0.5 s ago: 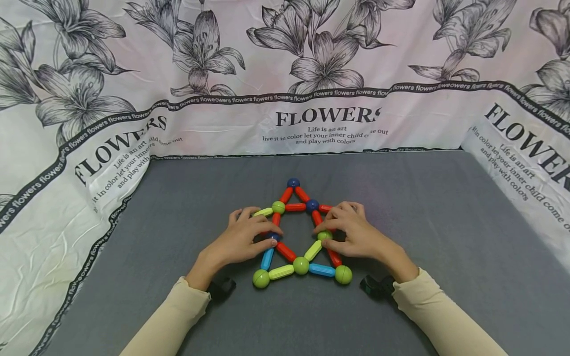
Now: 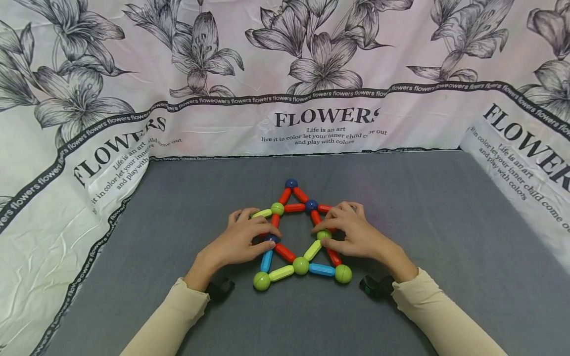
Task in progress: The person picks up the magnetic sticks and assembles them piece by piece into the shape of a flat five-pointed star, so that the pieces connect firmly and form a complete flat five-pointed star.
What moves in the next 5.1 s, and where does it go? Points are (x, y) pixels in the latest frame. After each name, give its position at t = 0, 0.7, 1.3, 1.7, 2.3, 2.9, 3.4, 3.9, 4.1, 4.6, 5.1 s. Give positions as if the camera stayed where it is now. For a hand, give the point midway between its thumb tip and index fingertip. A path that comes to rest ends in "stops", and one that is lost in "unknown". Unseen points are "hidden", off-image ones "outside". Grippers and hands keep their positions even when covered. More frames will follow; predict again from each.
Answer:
left hand: (282, 240) (280, 239) (266, 220) (253, 218) (253, 214) (279, 234) stops
right hand: (322, 237) (322, 236) (334, 214) (352, 211) (348, 211) (323, 232) stops

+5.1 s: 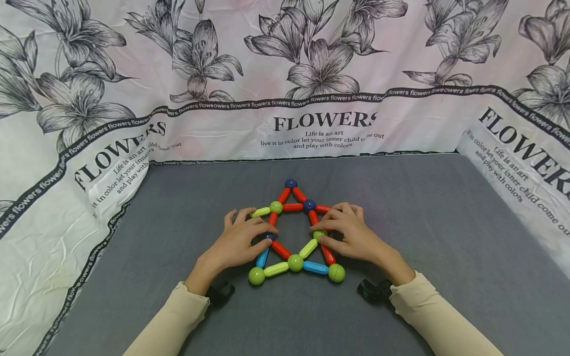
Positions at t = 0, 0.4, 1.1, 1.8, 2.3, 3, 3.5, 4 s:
left hand: (279, 237) (271, 223) (252, 215) (254, 213) unknown
right hand: (319, 234) (327, 218) (344, 213) stops

